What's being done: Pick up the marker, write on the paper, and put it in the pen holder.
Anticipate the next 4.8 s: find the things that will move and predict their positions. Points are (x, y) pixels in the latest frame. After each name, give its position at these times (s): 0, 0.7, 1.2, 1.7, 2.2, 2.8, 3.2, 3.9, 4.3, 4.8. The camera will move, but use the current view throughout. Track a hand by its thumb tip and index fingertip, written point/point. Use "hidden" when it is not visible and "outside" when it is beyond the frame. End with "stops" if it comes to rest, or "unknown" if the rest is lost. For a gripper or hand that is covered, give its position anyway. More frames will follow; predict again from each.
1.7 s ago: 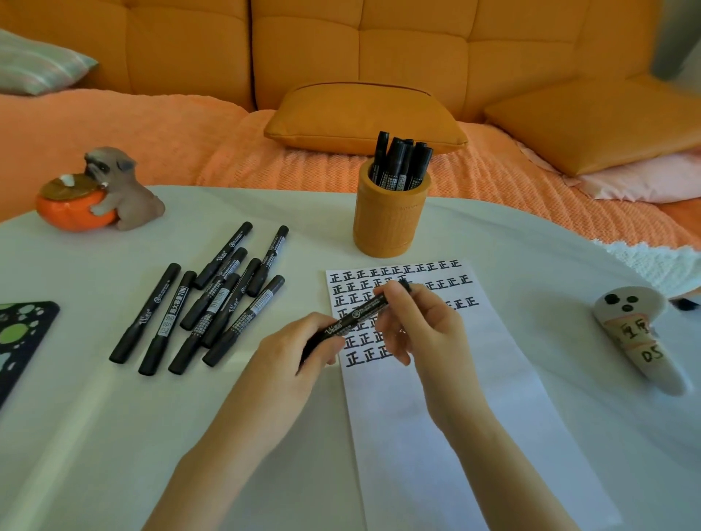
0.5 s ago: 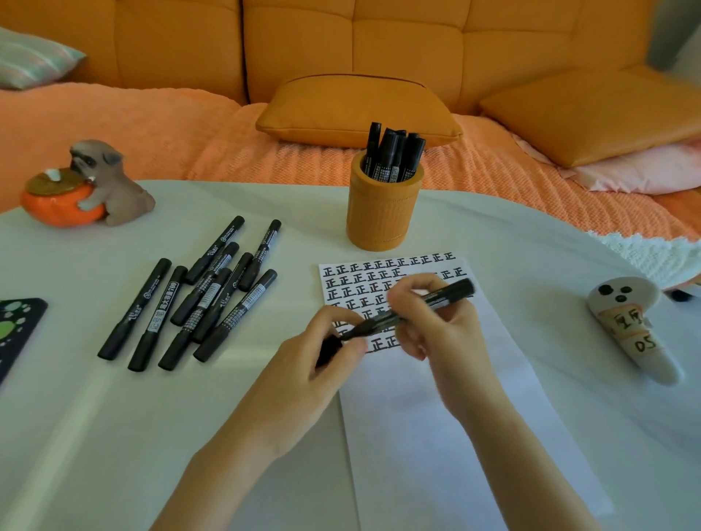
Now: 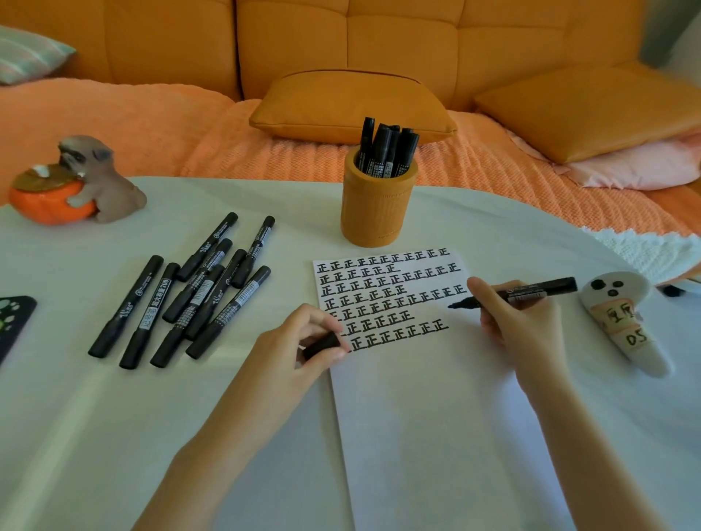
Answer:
left hand: (345, 349)/(344, 331) (346, 356)/(351, 346) stops
right hand: (471, 278)/(483, 305) (475, 288)/(480, 309) (479, 287)/(486, 310) (476, 289)/(483, 310) (479, 297)/(489, 311) (482, 292)/(489, 310) (475, 289)/(482, 311) (480, 297)/(488, 312) (477, 298)/(485, 316) (487, 298)/(495, 314)

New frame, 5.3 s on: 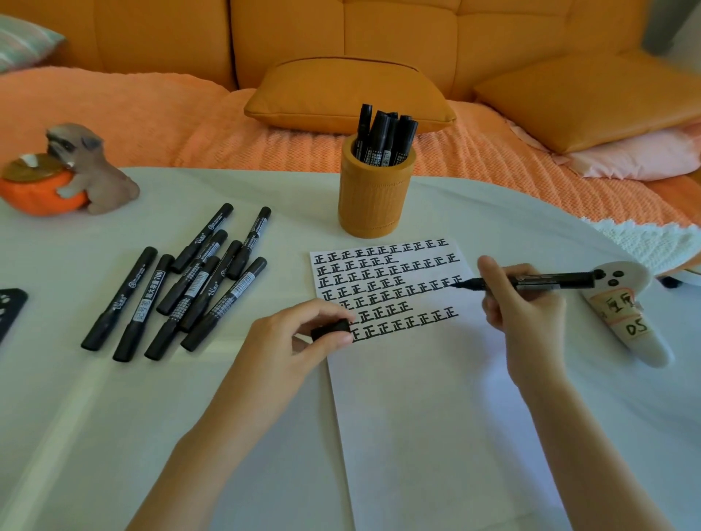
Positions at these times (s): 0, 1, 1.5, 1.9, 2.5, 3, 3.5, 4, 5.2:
black marker: (526, 282) (403, 305) (398, 303) (348, 285) (378, 233) (399, 101) (397, 134) hidden hidden
black marker: (226, 303) (226, 303) (226, 303) (226, 303) (226, 303) (226, 303) (248, 302) (313, 269) (363, 308)
left hand: (352, 337)/(359, 321) (375, 338)/(361, 324) (368, 330)/(365, 313) (327, 296)/(332, 291) (290, 289)/(301, 292) (242, 312)/(251, 283) (245, 318)/(257, 282) (311, 300)/(298, 265) (359, 320)/(352, 340)
right hand: (488, 256)/(491, 282) (382, 285)/(397, 314) (372, 281)/(396, 327) (367, 287)/(385, 302) (371, 237)/(379, 221) (402, 96)/(437, 42) (378, 138)/(381, 102) (331, 234)/(329, 259) (383, 278)/(365, 300)

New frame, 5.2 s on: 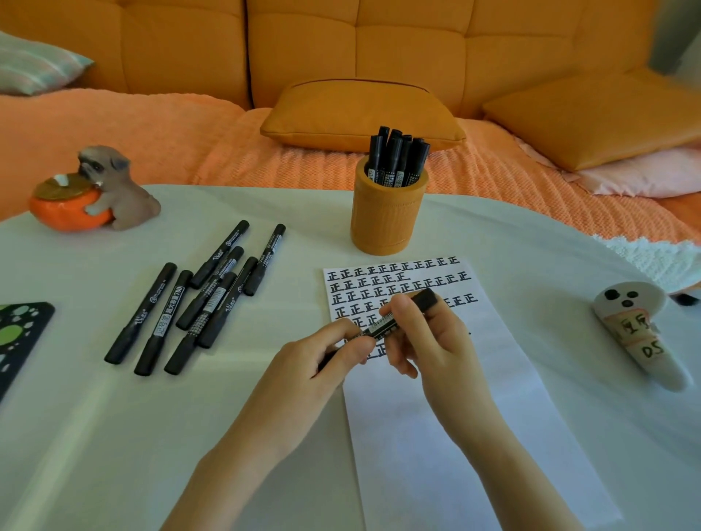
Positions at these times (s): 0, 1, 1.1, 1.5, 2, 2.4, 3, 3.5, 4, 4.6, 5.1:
black marker: (380, 330) (398, 337) (440, 318) (541, 305) (541, 310) (537, 312) (537, 312) (535, 312) (541, 313) (542, 313) (536, 313)
left hand: (375, 340)/(367, 359) (378, 346)/(375, 346) (352, 343)/(369, 341) (367, 362)/(354, 341) (366, 369)/(357, 352) stops
right hand: (399, 299)/(380, 319) (387, 321)/(385, 312) (422, 299)/(407, 290) (494, 284)/(504, 309) (503, 296)/(511, 321) (500, 296)/(507, 322) (504, 295)/(510, 320) (501, 298)/(511, 323) (507, 305)/(513, 322) (509, 300)/(518, 323) (500, 299)/(508, 323)

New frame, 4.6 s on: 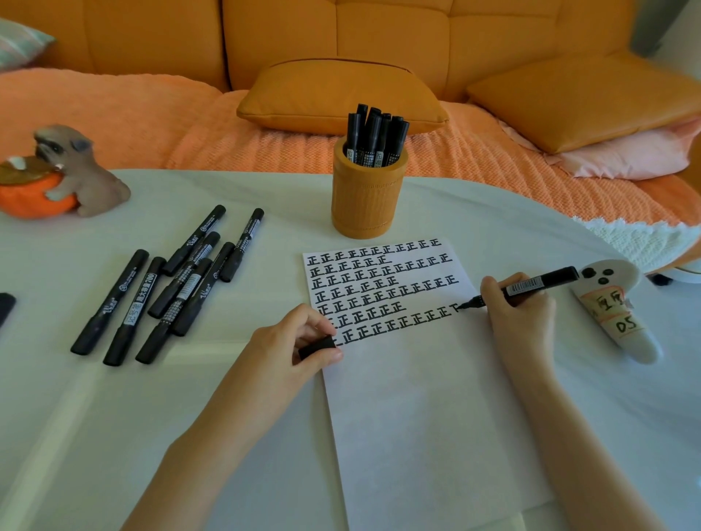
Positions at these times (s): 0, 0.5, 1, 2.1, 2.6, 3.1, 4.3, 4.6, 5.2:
black marker: (519, 290) (513, 290) (515, 291) (523, 291) (540, 285) (426, 296) (359, 289) (331, 290) (387, 162)
left hand: (342, 352)/(336, 338) (343, 352)/(337, 338) (343, 352)/(337, 337) (342, 353)/(336, 338) (343, 346)/(337, 331) (353, 334)/(335, 313) (337, 305)/(339, 295) (316, 291)/(320, 296) (279, 282)/(302, 291)
right hand: (488, 280)/(498, 303) (480, 279)/(488, 302) (483, 287)/(489, 304) (494, 284)/(501, 304) (500, 261)/(507, 287) (399, 271)/(428, 301) (359, 267)/(356, 333) (338, 301)/(340, 278) (386, 158)/(419, 100)

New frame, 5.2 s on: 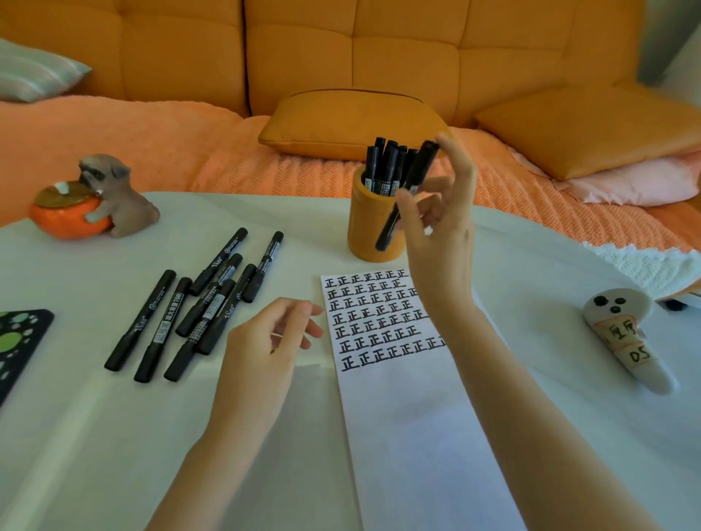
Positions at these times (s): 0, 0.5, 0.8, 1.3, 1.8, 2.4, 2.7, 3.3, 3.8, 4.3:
black marker: (406, 195) (401, 139) (394, 154) hidden hidden hidden hidden hidden hidden hidden
black marker: (227, 309) (227, 309) (227, 309) (227, 309) (242, 303) (321, 309) (363, 336) (369, 331) (373, 332) (497, 301)
left hand: (303, 305)/(325, 314) (302, 304)/(320, 311) (294, 312)/(305, 308) (253, 320)/(262, 302) (244, 335)/(247, 317) (306, 336)/(303, 303) (345, 354)/(348, 327) (355, 339)/(362, 368) (365, 338)/(359, 366) (336, 347)/(353, 330)
right hand: (405, 192)/(437, 140) (405, 138)/(426, 91) (391, 158)/(398, 114) (390, 194)/(407, 146) (403, 285)/(393, 258) (371, 309)/(362, 307) (367, 313)/(367, 331) (365, 314)/(359, 341) (369, 312)/(366, 337) (476, 286)/(460, 279)

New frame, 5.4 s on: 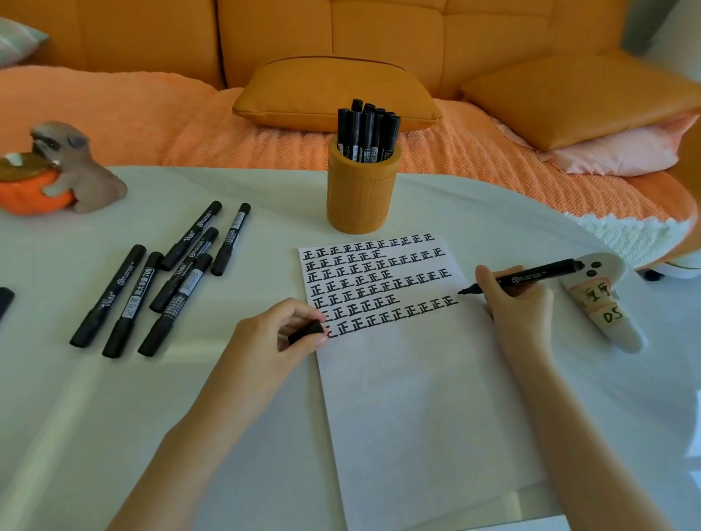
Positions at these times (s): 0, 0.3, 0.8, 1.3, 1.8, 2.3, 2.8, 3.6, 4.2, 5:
black marker: (519, 278) (515, 278) (518, 277) (517, 277) (520, 278) (520, 278) (516, 277) (519, 279) (525, 278) (537, 268)
right hand: (480, 267)/(481, 291) (475, 268)/(478, 290) (482, 267)/(484, 291) (483, 271)/(484, 291) (486, 275)/(491, 292) (486, 271)/(492, 291) (480, 269)/(484, 289) (484, 276)/(488, 292) (489, 276)/(493, 289) (501, 241)/(500, 270)

